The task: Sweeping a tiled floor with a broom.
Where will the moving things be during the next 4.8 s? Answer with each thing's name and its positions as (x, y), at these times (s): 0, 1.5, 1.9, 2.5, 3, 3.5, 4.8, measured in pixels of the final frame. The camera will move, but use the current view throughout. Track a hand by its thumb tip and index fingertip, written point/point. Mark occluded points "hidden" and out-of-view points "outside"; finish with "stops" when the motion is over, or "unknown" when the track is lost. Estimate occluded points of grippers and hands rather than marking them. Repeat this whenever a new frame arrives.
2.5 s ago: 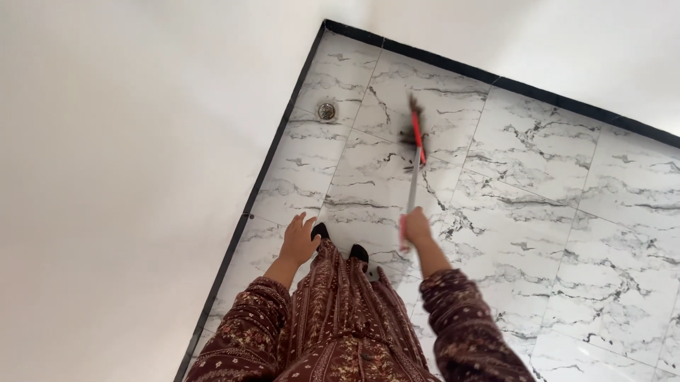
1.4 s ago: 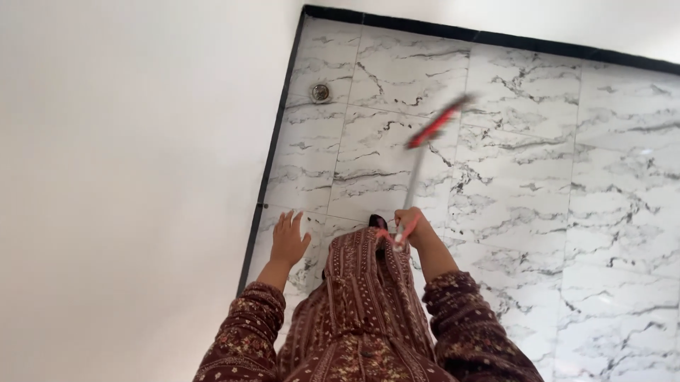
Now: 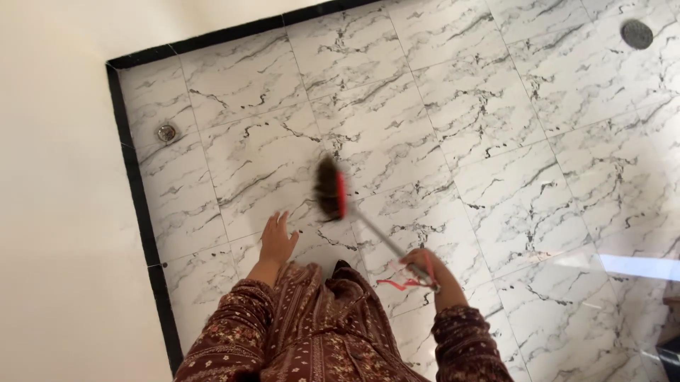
red-headed broom with gray handle: (370, 226) (301, 34) outside outside (375, 13) (352, 31) (438, 301)
left hand: (296, 231)/(286, 210) (240, 79)/(222, 60) (258, 18)/(239, 4) (287, 5)/outside (313, 8)/outside (285, 54)/(286, 40) (399, 179)/(416, 165)
right hand: (400, 258)/(401, 261) (312, 69)/(315, 75) (305, 4)/(307, 17) outside (390, 37)/(391, 46) (341, 71)/(340, 73) (383, 293)/(388, 293)

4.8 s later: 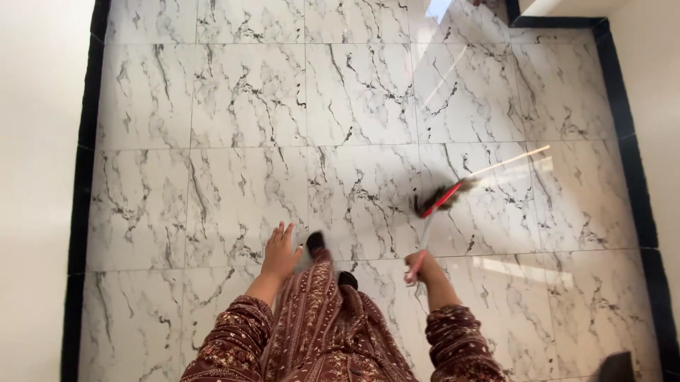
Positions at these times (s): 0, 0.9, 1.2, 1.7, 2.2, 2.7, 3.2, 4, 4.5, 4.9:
red-headed broom with gray handle: (427, 228) (482, 118) (434, 96) outside outside outside outside outside outside outside
left hand: (301, 245)/(291, 221) (354, 124)/(350, 101) (362, 75)/(355, 53) (399, 34)/(387, 19) outside outside outside outside outside outside
right hand: (407, 278)/(407, 273) (460, 167)/(458, 168) (433, 120)/(435, 128) (515, 20)/(513, 27) (466, 19)/(465, 23) outside outside outside outside outside

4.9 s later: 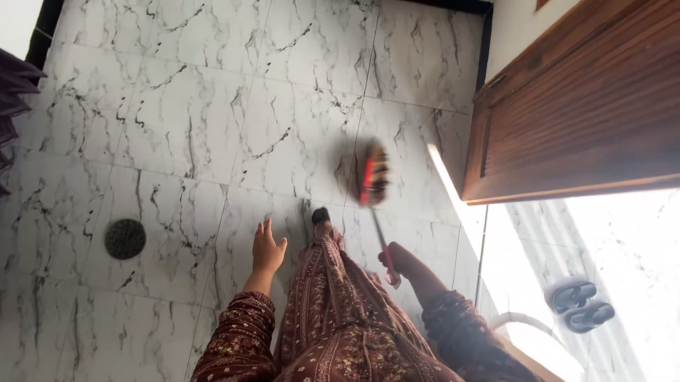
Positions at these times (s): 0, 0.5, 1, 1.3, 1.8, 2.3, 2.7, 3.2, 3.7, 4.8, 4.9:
red-headed broom with gray handle: (375, 216) (435, 86) (353, 77) outside (419, 27) outside outside outside outside outside outside
left hand: (286, 237)/(268, 216) (294, 138)/(282, 122) (340, 80)/(328, 65) (374, 54)/(360, 43) (375, 29)/(358, 18) outside outside outside outside outside outside
right hand: (378, 257)/(382, 263) (422, 145)/(419, 147) (392, 110)/(393, 115) (486, 43)/(482, 45) (435, 54)/(435, 59) (499, 0)/(506, 2) (392, 4)/(396, 11) outside outside outside outside

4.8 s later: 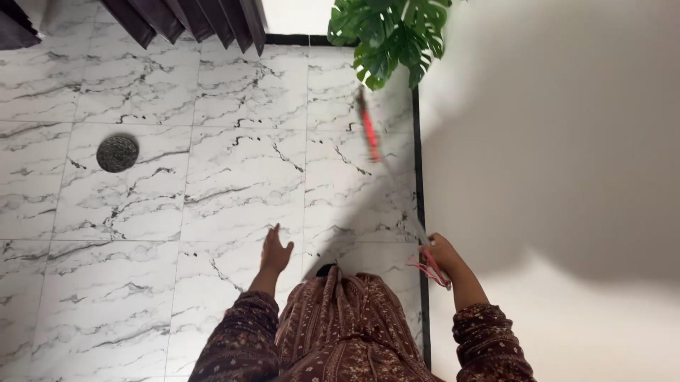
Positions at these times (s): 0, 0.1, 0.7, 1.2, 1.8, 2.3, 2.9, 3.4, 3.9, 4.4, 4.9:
red-headed broom with gray handle: (394, 189) (418, 176) (280, 168) (302, 261) (195, 267) (165, 370) outside outside outside outside outside
left hand: (294, 241)/(277, 221) (299, 240)/(284, 217) (284, 268)/(258, 272) (304, 343)/(283, 357) (248, 365)/(217, 373) outside outside outside outside outside outside
right hand: (415, 245)/(417, 243) (421, 230)/(427, 230) (348, 199)/(348, 189) (336, 229)/(342, 229) (240, 262)/(243, 260) (196, 332)/(209, 331) (106, 353)/(117, 344) (12, 279)/(26, 273) outside outside outside

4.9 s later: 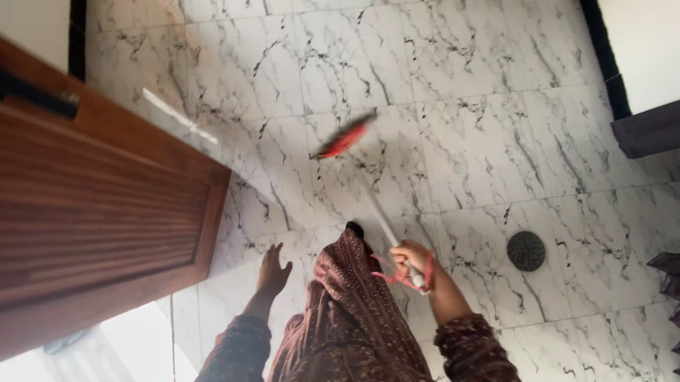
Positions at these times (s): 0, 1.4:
red-headed broom with gray handle: (375, 207) (271, 46)
left hand: (292, 261)/(281, 239) (254, 68)/(247, 50)
right hand: (392, 248)/(394, 251) (296, 83)/(302, 87)

